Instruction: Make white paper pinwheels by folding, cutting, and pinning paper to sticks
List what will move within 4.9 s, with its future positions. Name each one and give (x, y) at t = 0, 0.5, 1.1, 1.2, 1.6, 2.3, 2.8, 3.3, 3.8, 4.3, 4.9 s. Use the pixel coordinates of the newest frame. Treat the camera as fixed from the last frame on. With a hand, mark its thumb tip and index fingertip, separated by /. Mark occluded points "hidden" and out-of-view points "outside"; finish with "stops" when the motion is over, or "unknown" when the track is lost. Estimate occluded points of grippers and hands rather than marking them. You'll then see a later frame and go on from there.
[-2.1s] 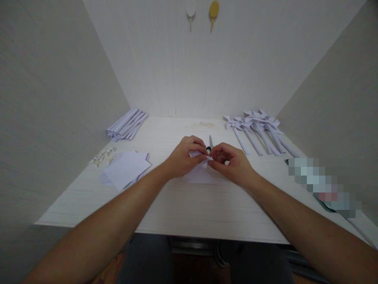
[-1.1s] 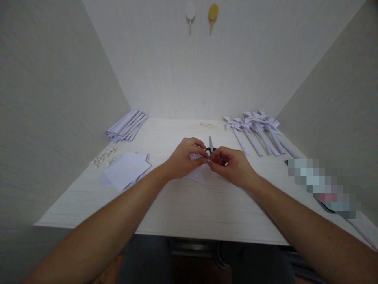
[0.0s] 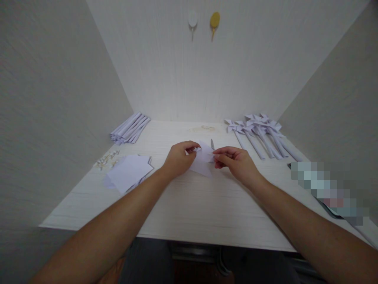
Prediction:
white paper pinwheel head: (203, 159) (206, 169) (205, 168) (205, 168) (205, 168) (205, 169) (205, 169) (205, 167) (205, 167) (205, 168) (204, 161)
left hand: (194, 152)/(201, 149) (207, 156)/(209, 158) (210, 156)/(209, 159) (209, 155)/(209, 158) (210, 155)/(210, 158) (210, 157)/(209, 157) (210, 157)/(212, 157) (208, 154)/(202, 155) (204, 153)/(203, 153) stops

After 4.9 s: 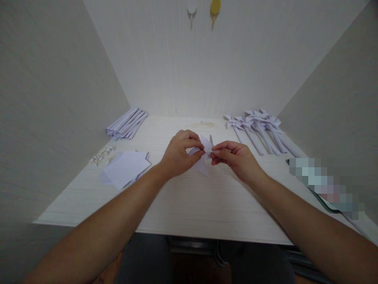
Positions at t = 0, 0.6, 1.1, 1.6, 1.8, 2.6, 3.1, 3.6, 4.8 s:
white paper pinwheel head: (203, 157) (206, 156) (206, 158) (205, 159) (204, 157) (248, 51) (226, 70) (239, 61) (240, 56)
small wooden pin: (210, 152) (212, 152) (212, 150) (213, 149) (214, 145) (251, 10) (226, 42) (236, 32) (247, 13)
left hand: (203, 151)/(204, 151) (207, 152)/(207, 152) (205, 149)/(205, 150) (200, 147)/(200, 141) (201, 143)/(203, 141) outside/(230, 10) (217, 23)/(213, 27) (217, 11)/(216, 9) (219, 2)/outside
right hand: (213, 151)/(213, 150) (214, 152)/(213, 152) (218, 154)/(213, 154) (217, 149)/(218, 149) (218, 146)/(219, 146) outside (233, 36)/(233, 39) (243, 27)/(246, 16) (262, 9)/outside

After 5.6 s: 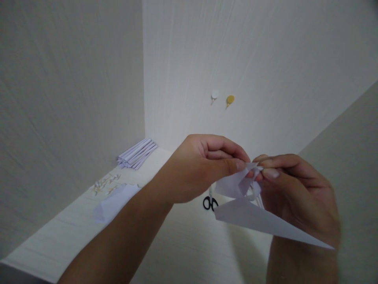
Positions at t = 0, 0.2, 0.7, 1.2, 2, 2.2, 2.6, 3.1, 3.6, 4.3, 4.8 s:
white paper pinwheel head: (248, 199) (248, 196) (244, 193) (234, 189) (235, 186) (233, 184) (223, 186) (223, 186) (224, 188) (225, 188) (223, 193)
small wooden pin: (260, 168) (260, 166) (256, 164) (250, 162) (250, 163) (247, 164) (236, 165) (234, 168) stops
left hand: (248, 165)/(252, 163) (250, 163)/(252, 161) (248, 162)/(248, 160) (241, 162)/(242, 159) (243, 162)/(243, 159) (241, 164)/(243, 162) (230, 161)/(233, 161) (230, 168)/(233, 168) (230, 171)/(231, 169) (228, 169)/(234, 168) (231, 169)/(234, 168)
right hand: (259, 170)/(266, 167) (260, 167)/(264, 165) (257, 165)/(259, 163) (252, 164)/(257, 160) (254, 163)/(254, 161) (251, 165)/(251, 164) (241, 166)/(241, 165) (237, 168)/(237, 167) (238, 171)/(236, 170) (238, 171)/(236, 170) (237, 170)/(239, 168)

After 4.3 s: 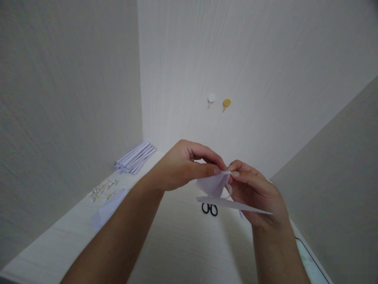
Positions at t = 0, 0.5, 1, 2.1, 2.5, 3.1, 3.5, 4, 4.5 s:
white paper pinwheel head: (219, 190) (217, 195) (216, 194) (214, 194) (210, 192) (210, 184) (204, 192) (204, 188) (201, 181)
small wooden pin: (229, 172) (229, 172) (229, 172) (227, 173) (225, 174) (220, 169) (219, 173) hidden hidden
left hand: (222, 171)/(227, 171) (224, 171)/(226, 170) (225, 171)/(227, 170) (224, 173)/(221, 168) (223, 170)/(218, 166) (218, 168)/(217, 165) (210, 171)/(212, 171) (209, 169)/(212, 172) (204, 166)/(208, 169)
right hand: (231, 173)/(230, 172) (231, 172)/(232, 170) (232, 171)/(235, 170) (231, 173)/(233, 174) (226, 175)/(230, 175) (223, 173)/(225, 171) (222, 173)/(224, 172) (220, 172)/(223, 171) (216, 173)/(215, 172)

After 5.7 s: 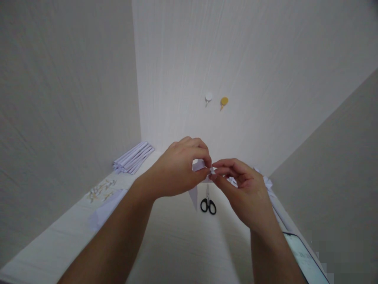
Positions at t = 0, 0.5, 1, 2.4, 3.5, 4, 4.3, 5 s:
white paper pinwheel head: (200, 175) (211, 162) (212, 170) (212, 175) (210, 183) (213, 188) (214, 188) (212, 182)
left hand: (209, 168)/(210, 169) (207, 158)/(205, 147) (210, 160)/(212, 164) (217, 159)/(219, 162) (217, 167)/(214, 175) (220, 171)/(219, 180) (219, 171)/(215, 176) (217, 151)/(217, 147)
right hand: (213, 174)/(212, 168) (218, 166)/(220, 165) (219, 166)/(222, 166) (218, 169)/(220, 168) (223, 174)/(225, 173) (225, 177)/(228, 176) (224, 177)/(226, 176) (221, 176)/(222, 169)

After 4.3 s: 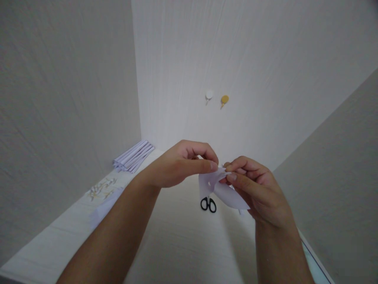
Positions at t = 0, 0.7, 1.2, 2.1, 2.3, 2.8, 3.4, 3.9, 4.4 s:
white paper pinwheel head: (216, 185) (214, 178) (235, 156) (216, 180) (215, 182) (229, 156) (225, 157) (228, 161) (233, 163)
left hand: (221, 168)/(217, 173) (219, 147)/(219, 143) (227, 145)/(223, 150) (209, 171)/(220, 175) (210, 172)/(221, 178) (214, 130)/(228, 139) (219, 134)/(236, 140) (227, 137)/(241, 147) (231, 139)/(245, 152)
right hand: (226, 173)/(228, 172) (223, 172)/(224, 166) (248, 155)/(252, 152) (224, 177)/(224, 177) (223, 178)/(224, 178) (243, 162)/(247, 159) (236, 166)/(239, 164) (239, 168)/(236, 168) (239, 174)/(241, 175)

